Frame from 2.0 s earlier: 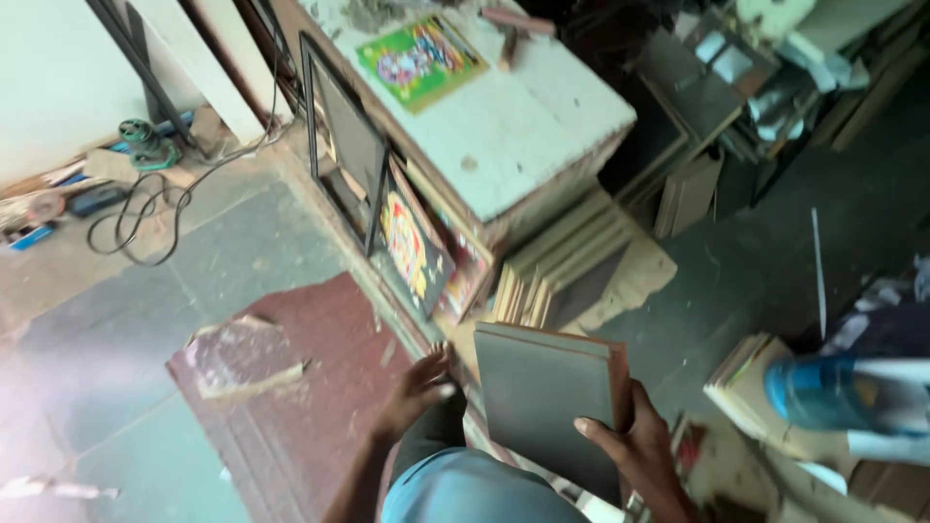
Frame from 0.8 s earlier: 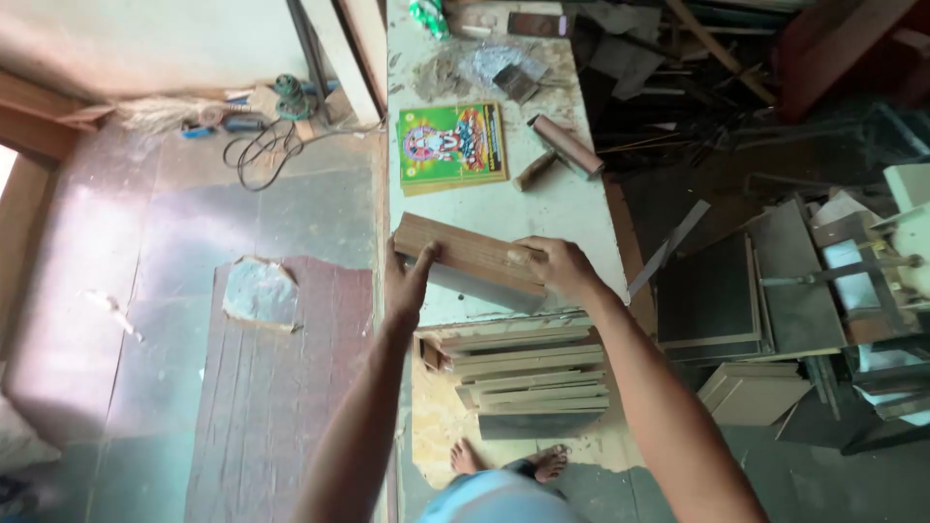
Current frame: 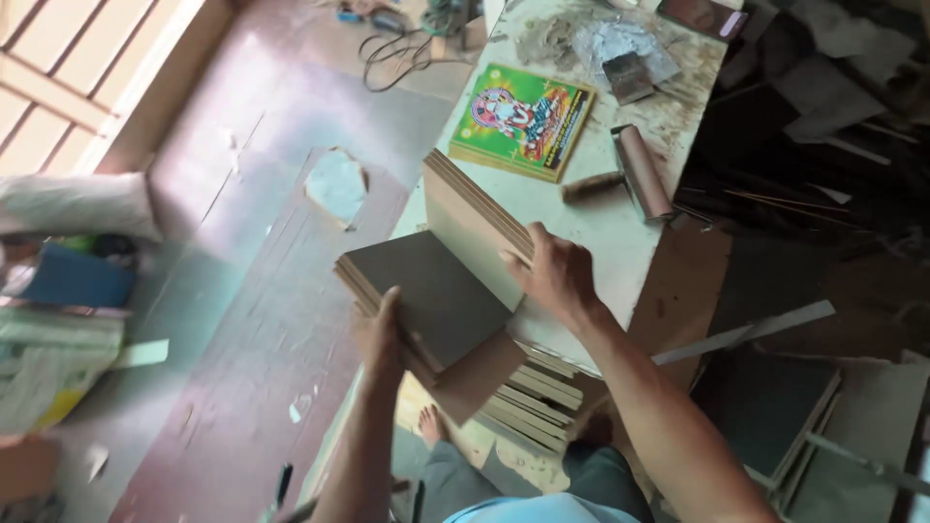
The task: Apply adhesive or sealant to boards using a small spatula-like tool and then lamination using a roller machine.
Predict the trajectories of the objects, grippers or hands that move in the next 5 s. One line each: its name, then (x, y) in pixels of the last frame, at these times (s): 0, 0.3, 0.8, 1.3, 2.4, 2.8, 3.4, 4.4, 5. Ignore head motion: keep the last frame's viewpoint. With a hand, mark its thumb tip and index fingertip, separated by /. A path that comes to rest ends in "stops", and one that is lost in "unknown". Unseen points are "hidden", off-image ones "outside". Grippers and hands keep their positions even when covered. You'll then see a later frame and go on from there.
stack of brown boards: (443, 283) (433, 281) (463, 261) (478, 234) (466, 254) (485, 248) (496, 314) (500, 308) (537, 318)
left hand: (388, 286)/(377, 278) (365, 302)/(364, 297) (427, 225)/(395, 227) (414, 242)/(392, 246) (405, 251)/(398, 248) (423, 269)/(405, 271) (454, 375)/(450, 366) (515, 364)/(494, 356) (552, 369)/(464, 359)
right hand: (503, 249)/(529, 230) (499, 251)/(518, 229) (472, 265)/(493, 216) (520, 214)/(518, 183) (492, 267)/(489, 205) (521, 238)/(530, 174) (555, 274)/(541, 244) (578, 295)/(538, 252) (571, 318)/(533, 262)

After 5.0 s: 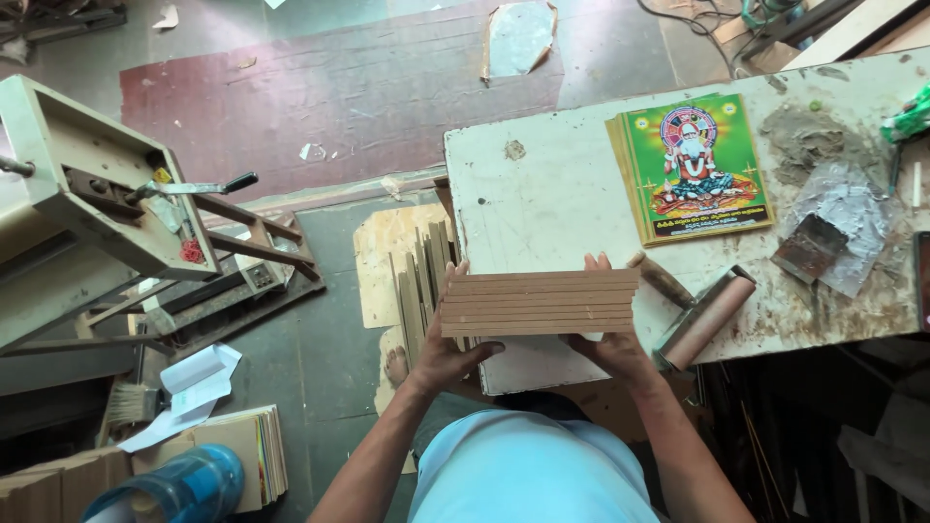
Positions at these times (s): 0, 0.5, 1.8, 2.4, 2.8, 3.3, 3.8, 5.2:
stack of brown boards: (538, 305) (548, 271) (549, 284) (508, 275) stops
single brown board: hidden hidden (553, 280) (514, 271) stops
green glue pouch: (910, 119) (910, 119) (910, 119) (898, 128) (788, 189) (575, 307) (564, 317) (610, 332)
left hand: (502, 347)/(456, 268) (505, 322)/(494, 289) (490, 305)/(477, 305) (467, 313)/(452, 312) (470, 312)/(433, 306) (600, 369)/(595, 336) (602, 384)/(607, 369) (520, 358)/(458, 290)
right hand: (557, 333)/(584, 266) (571, 321)/(580, 284) (887, 258)/(897, 233) (879, 140)/(869, 124) unknown

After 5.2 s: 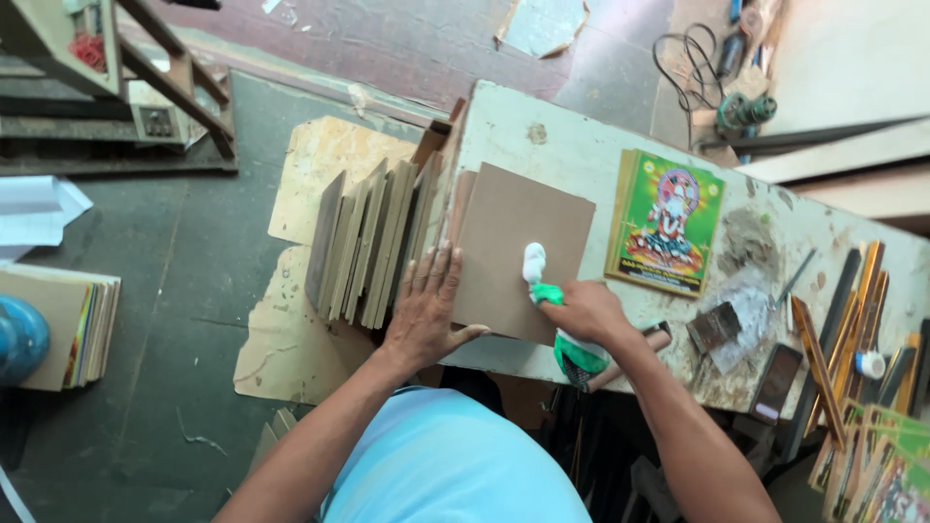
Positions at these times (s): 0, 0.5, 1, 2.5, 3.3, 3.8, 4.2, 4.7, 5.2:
single brown board: (523, 254) (523, 254) (523, 254) (523, 254) (523, 254) (490, 245) (471, 240) (483, 236) (490, 230)
green glue pouch: (570, 337) (655, 322) (859, 265) (819, 264) stops
flat metal spatula: (713, 327) (713, 327) (713, 327) (719, 322) (546, 289) (543, 304) (557, 307) (485, 238) (430, 267)
left hand: (488, 335)/(457, 250) (489, 328)/(459, 244) (554, 320)/(543, 263) (678, 345)/(685, 309) (449, 306)/(413, 271) (435, 296)/(416, 270) (376, 274)/(437, 258) (390, 254)/(454, 243) (398, 267)/(453, 244)
right hand: (545, 300)/(564, 307) (643, 321)/(665, 311) (840, 274)/(862, 268) (741, 330)/(726, 314) (564, 291)/(555, 284) (557, 309)/(553, 300) (572, 308)/(561, 298) (491, 252)/(482, 229) (437, 260)/(428, 248)

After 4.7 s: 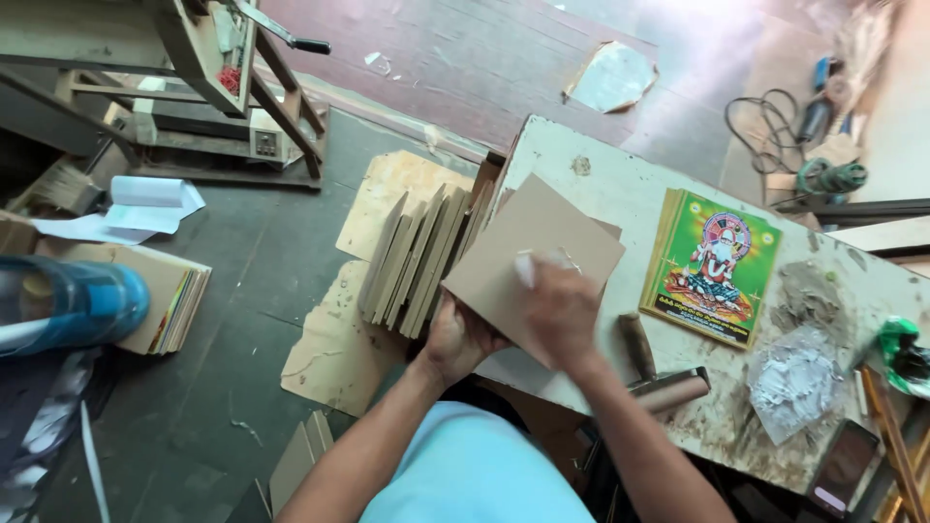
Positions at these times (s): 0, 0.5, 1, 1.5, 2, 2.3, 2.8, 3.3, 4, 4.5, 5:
single brown board: (533, 269) (541, 264) (555, 280) (555, 281) (542, 269) (543, 267) (533, 267) (527, 264) (528, 266) (529, 271) (532, 260)
flat metal spatula: (535, 272) (481, 289) (534, 250) (507, 270) (487, 332) (507, 304) (506, 341) (570, 271) (580, 287) (583, 259) (505, 365)
left hand: (445, 275)/(504, 273) (450, 287)/(504, 274) (472, 302)/(529, 293) (462, 296)/(524, 285) (455, 292)/(515, 288) (455, 291)/(517, 286) (454, 291)/(506, 278) (460, 293)/(513, 286) (465, 295)/(508, 286) (465, 299)/(512, 293) (467, 289)/(502, 288)
right hand: (540, 284)/(533, 262) (489, 282)/(483, 271) (529, 267)/(519, 259) (520, 273)/(514, 262) (510, 339)/(475, 324) (526, 323)/(513, 314) (535, 347)/(504, 334) (574, 313)/(560, 289) (585, 313)/(576, 286) (597, 290)/(590, 275) (543, 365)/(507, 346)

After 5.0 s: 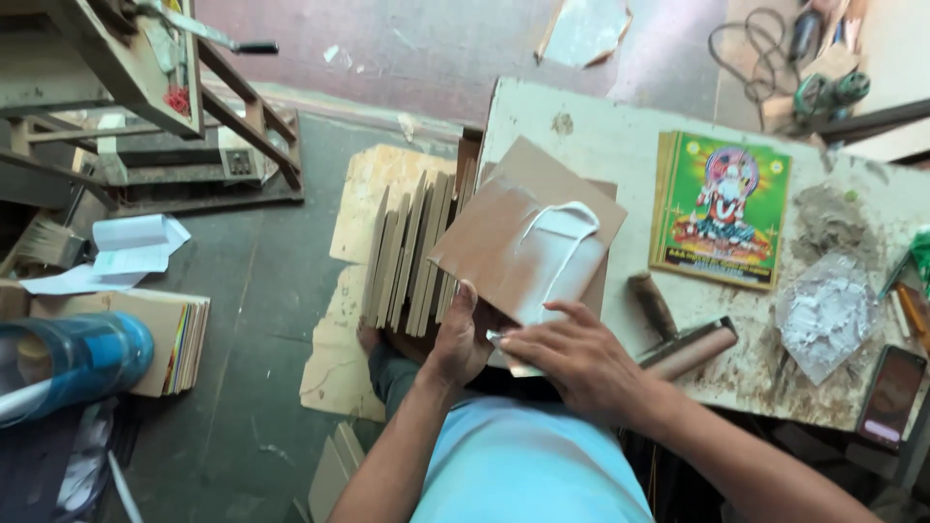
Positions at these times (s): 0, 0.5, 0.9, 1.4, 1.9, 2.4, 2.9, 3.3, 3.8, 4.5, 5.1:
single brown board: (527, 237) (523, 244) (514, 256) (509, 284) (534, 279) (519, 262) (533, 262) (534, 266) (534, 260) (534, 252) (523, 243)
flat metal spatula: (514, 352) (578, 262) (621, 227) (614, 320) (530, 334) (518, 228) (481, 278) (461, 319) (512, 291) (510, 353) (569, 271)
left hand: (462, 279)/(500, 271) (458, 286)/(504, 269) (447, 294)/(488, 276) (450, 283)/(500, 272) (461, 300)/(511, 302) (433, 302)/(489, 280) (441, 309)/(497, 301) (450, 304)/(503, 292) (457, 297)/(512, 286) (453, 295)/(509, 280) (469, 299)/(504, 281)
right hand: (554, 345)/(513, 332) (585, 299)/(564, 270) (636, 229)/(623, 236) (642, 324)/(632, 302) (553, 328)/(524, 318) (518, 229)/(512, 215) (495, 298)/(472, 268) (465, 319)/(449, 288) (516, 300)/(498, 278) (538, 357)/(512, 328) (578, 302)/(562, 281)

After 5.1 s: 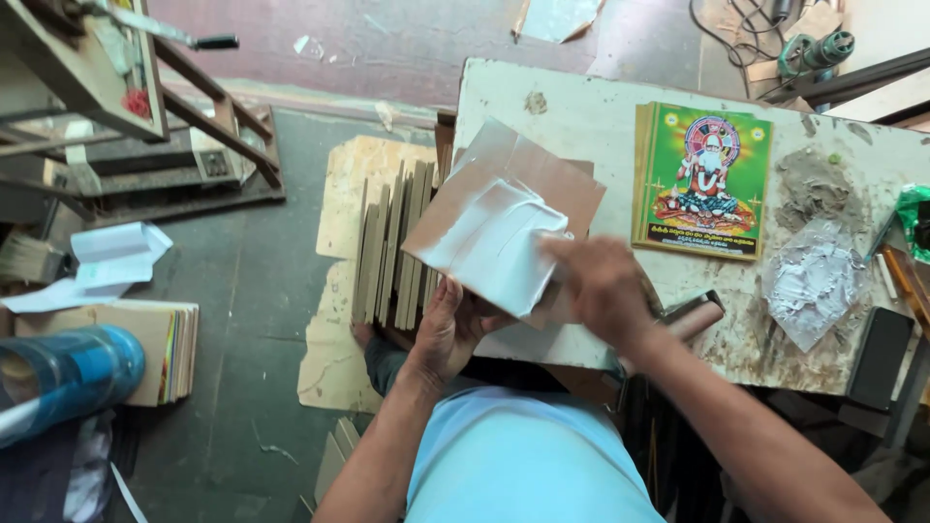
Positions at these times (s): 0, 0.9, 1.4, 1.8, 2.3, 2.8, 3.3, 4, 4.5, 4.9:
single brown board: (504, 218) (518, 216) (521, 223) (517, 225) (508, 240) (507, 240) (513, 240) (518, 232) (510, 230) (507, 223)
flat metal spatula: (552, 244) (648, 305) (834, 277) (852, 304) (560, 189) (589, 173) (476, 188) (448, 293) (487, 294) (505, 224)
left hand: (451, 279)/(488, 258) (465, 278)/(493, 262) (445, 271)/(488, 253) (436, 280)/(475, 258) (432, 289)/(491, 267) (429, 286)/(490, 266) (432, 285)/(504, 271) (438, 285)/(501, 277) (427, 282)/(496, 271) (427, 280)/(487, 259)
right hand: (564, 277)/(546, 255) (678, 299)/(660, 281) (825, 285)/(827, 270) (861, 314)/(852, 318) (572, 199)/(556, 177) (590, 180)/(593, 179) (493, 195)/(482, 182) (470, 305)/(448, 280) (504, 304)/(475, 281) (538, 248)/(509, 228)

